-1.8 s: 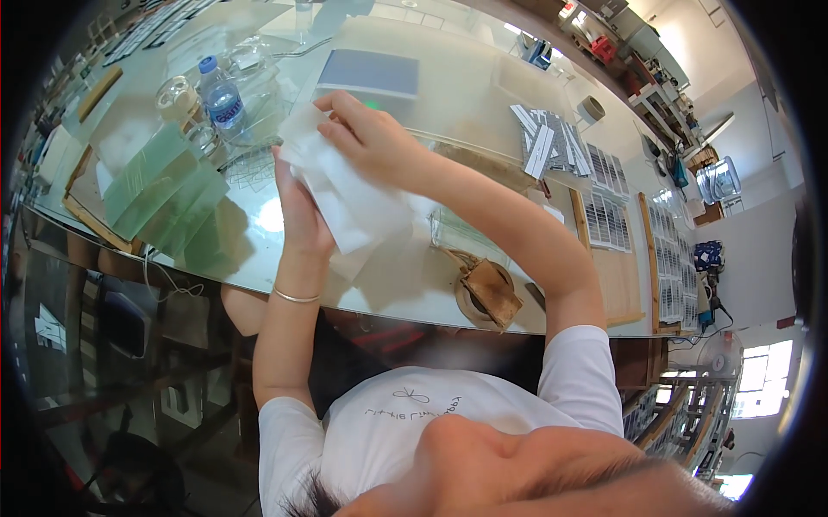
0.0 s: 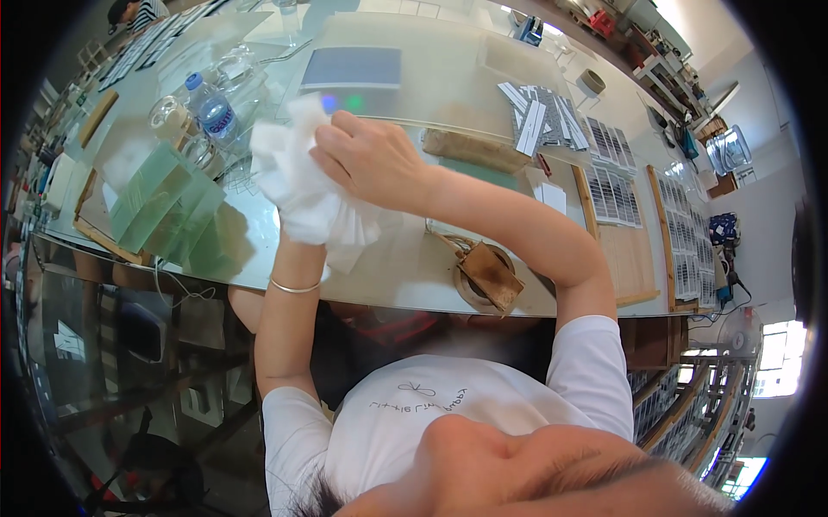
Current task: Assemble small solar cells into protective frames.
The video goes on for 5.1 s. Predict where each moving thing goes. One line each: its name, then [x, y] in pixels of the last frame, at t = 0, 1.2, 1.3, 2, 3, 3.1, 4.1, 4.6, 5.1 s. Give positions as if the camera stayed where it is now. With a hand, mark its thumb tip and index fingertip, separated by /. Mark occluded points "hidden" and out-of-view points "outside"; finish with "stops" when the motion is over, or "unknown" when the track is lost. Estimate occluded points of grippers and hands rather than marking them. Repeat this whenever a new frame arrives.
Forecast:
bunch of translucent white film sheets: [310, 178] [327, 182] [327, 186] [312, 169] [317, 183] [347, 161] [361, 158] [383, 194] [383, 194]
left hand: [295, 162]/[307, 131] [264, 174]/[307, 138] [264, 176]/[306, 140] [259, 152]/[295, 121] [275, 171]/[293, 132] [320, 176]/[310, 131] [359, 188]/[340, 134] [396, 211]/[402, 156] [344, 183]/[350, 171]
right hand: [312, 160]/[330, 152] [329, 159]/[352, 111] [329, 170]/[339, 123] [325, 160]/[336, 144] [319, 170]/[344, 155] [354, 124]/[329, 129] [347, 145]/[324, 133] [406, 153]/[410, 146] [540, 206]/[543, 203]

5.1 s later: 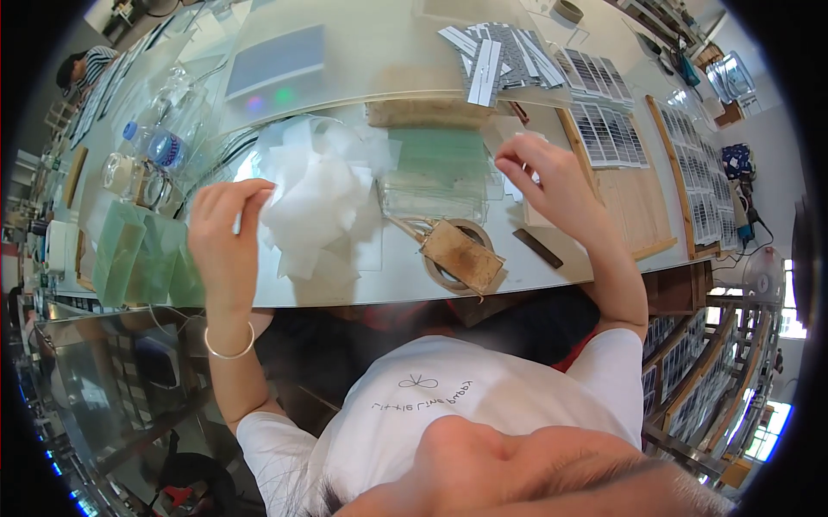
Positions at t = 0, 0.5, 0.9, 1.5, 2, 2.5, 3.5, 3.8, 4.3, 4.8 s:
single translucent film strip: hidden hidden [258, 180] [311, 200] [410, 261] [460, 271] [454, 254] stops
small clear glass plate: hidden hidden hidden [434, 153] [427, 228] [459, 267] [454, 254] stops
white-striped solar cell strip: [484, 72] [484, 72] [484, 72] [484, 72] [484, 72] [484, 72] [484, 72] [484, 72] [484, 72] [467, 72]
left hand: [267, 196]/[267, 184] [314, 211]/[316, 185] [253, 202]/[259, 196] [290, 192]/[290, 189] [406, 286]/[407, 281] [452, 323]/[459, 318] [446, 313]/[461, 304] [450, 313]/[462, 305] [448, 315]/[460, 307] [438, 314]/[446, 305]
right hand: [502, 166]/[507, 161] [455, 184]/[446, 162] [453, 170]/[444, 140] [462, 155]/[450, 145] [463, 229]/[446, 224] [464, 229]/[469, 221] [458, 205]/[460, 199] [458, 206]/[460, 200] [511, 133]/[518, 126] [466, 72]/[488, 46]

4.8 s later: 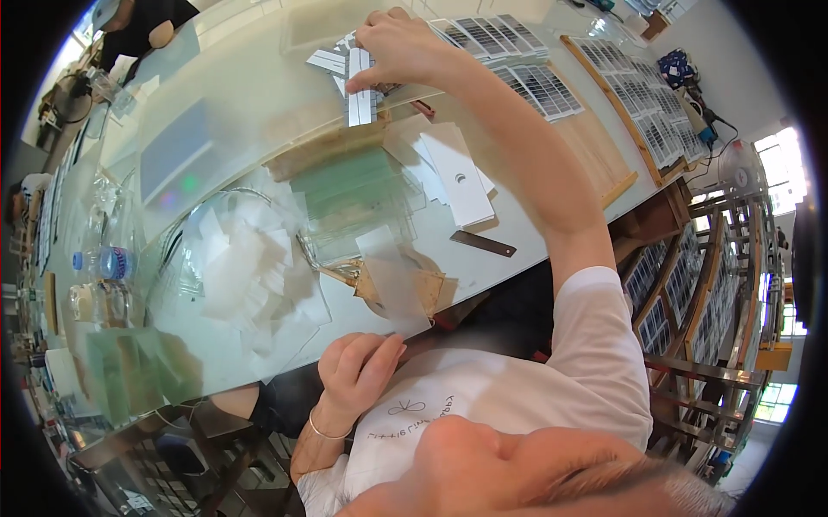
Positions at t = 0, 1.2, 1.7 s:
white-striped solar cell strip: [360, 87] [393, 278] [388, 280]
right hand: [354, 89]/[370, 52] [381, 246]/[372, 226] [434, 157]/[427, 130]

